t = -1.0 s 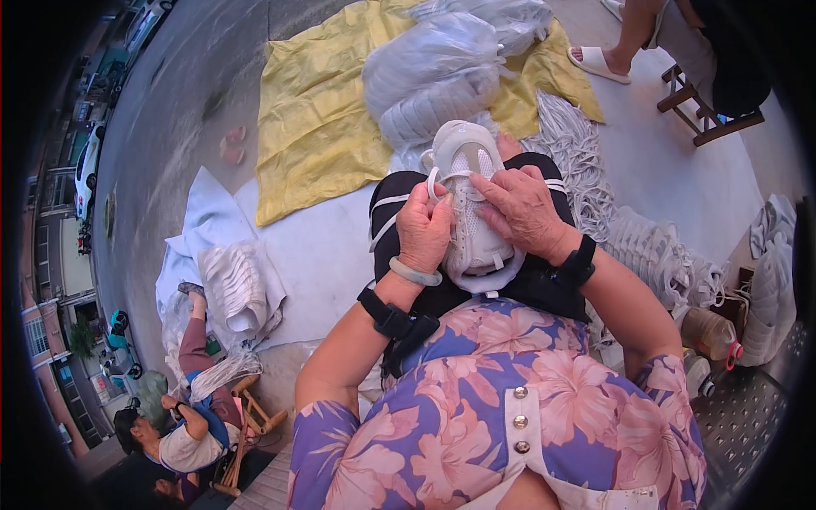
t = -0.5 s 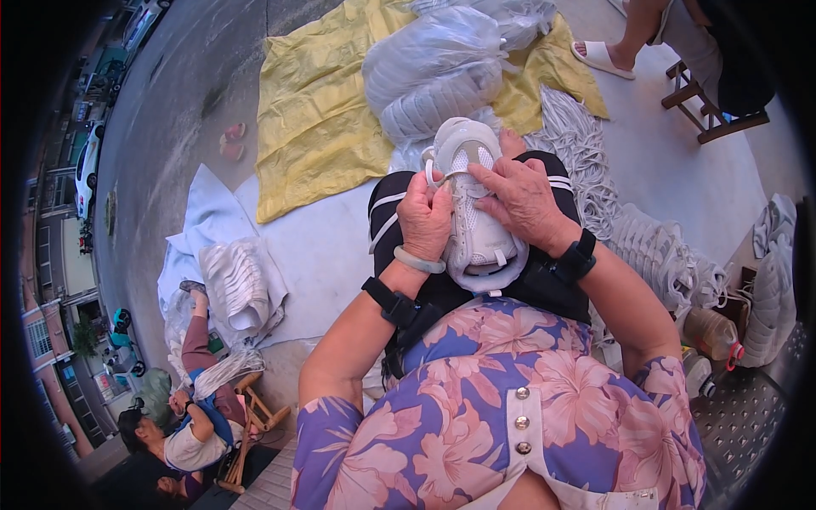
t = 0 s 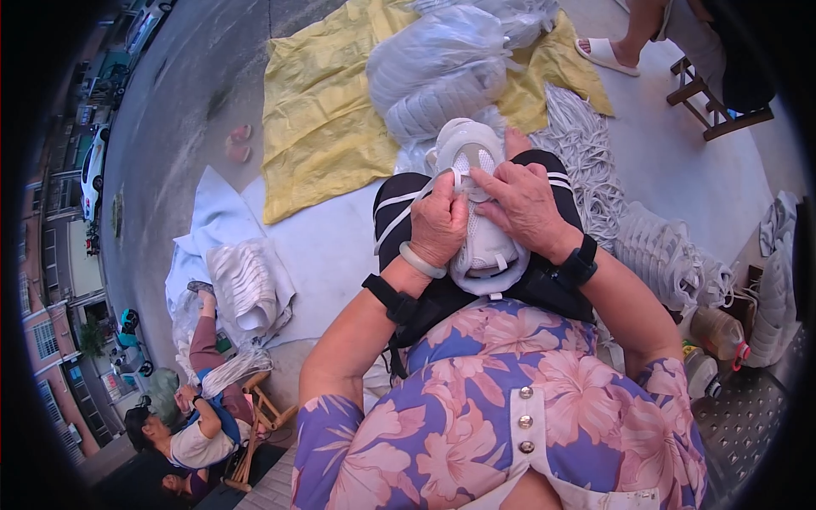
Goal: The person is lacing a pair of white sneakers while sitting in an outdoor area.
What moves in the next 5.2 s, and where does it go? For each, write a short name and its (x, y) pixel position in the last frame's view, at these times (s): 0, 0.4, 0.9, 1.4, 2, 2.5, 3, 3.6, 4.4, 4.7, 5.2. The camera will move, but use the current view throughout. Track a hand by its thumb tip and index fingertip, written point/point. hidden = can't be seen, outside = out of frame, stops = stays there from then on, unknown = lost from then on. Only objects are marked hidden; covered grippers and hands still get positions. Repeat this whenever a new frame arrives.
white shoelace: (454, 182) (471, 191) (454, 198) (476, 199) (499, 198) (479, 197) (482, 195) (484, 198) (499, 191) (501, 194) (484, 200)
left hand: (459, 192)/(454, 174) (481, 227)/(460, 189) (449, 220)/(452, 198) (450, 220)/(454, 198) (474, 202)/(479, 188) (431, 193)/(434, 188) (426, 177)/(423, 204) (454, 200)/(452, 188) (486, 211)/(482, 199) (490, 208)/(486, 200) (408, 246)/(403, 247)
right hand: (484, 211)/(476, 176) (495, 206)/(487, 190) (463, 216)/(471, 207) (548, 239)/(558, 241) (552, 236)/(552, 213) (560, 235)/(557, 230) (611, 248)/(605, 238) (649, 267)/(647, 247) (509, 217)/(502, 199) (511, 215)/(497, 203) (520, 212)/(504, 189)

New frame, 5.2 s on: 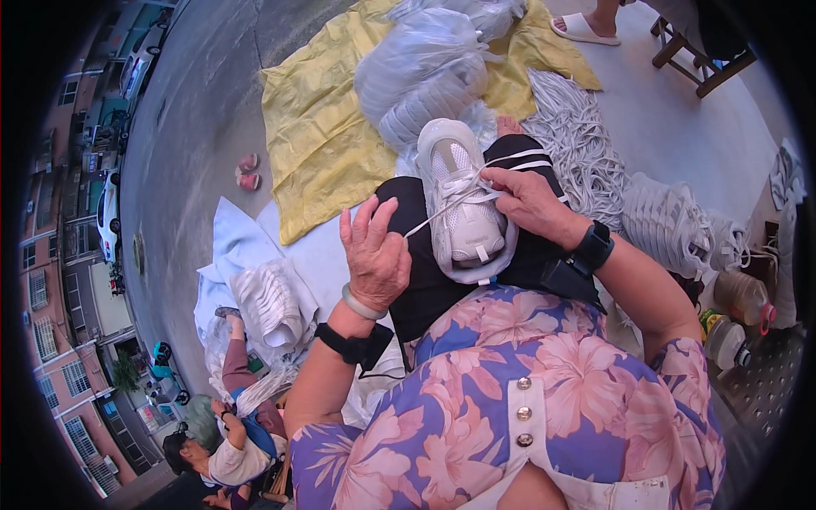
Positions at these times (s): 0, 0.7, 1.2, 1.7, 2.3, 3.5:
white shoelace: (464, 193) (460, 195) (469, 190) (449, 200) (437, 195) (446, 191)
left hand: (400, 247)/(395, 249) (384, 237)/(380, 232) (442, 213)/(432, 218) (331, 298)/(326, 300) (317, 271)/(313, 277) (378, 283)/(380, 286)
right hand: (502, 198)/(483, 179) (492, 185)/(495, 180) (518, 139)/(515, 130) (488, 194)/(484, 184) (478, 209)/(488, 202) (554, 188)/(554, 183)

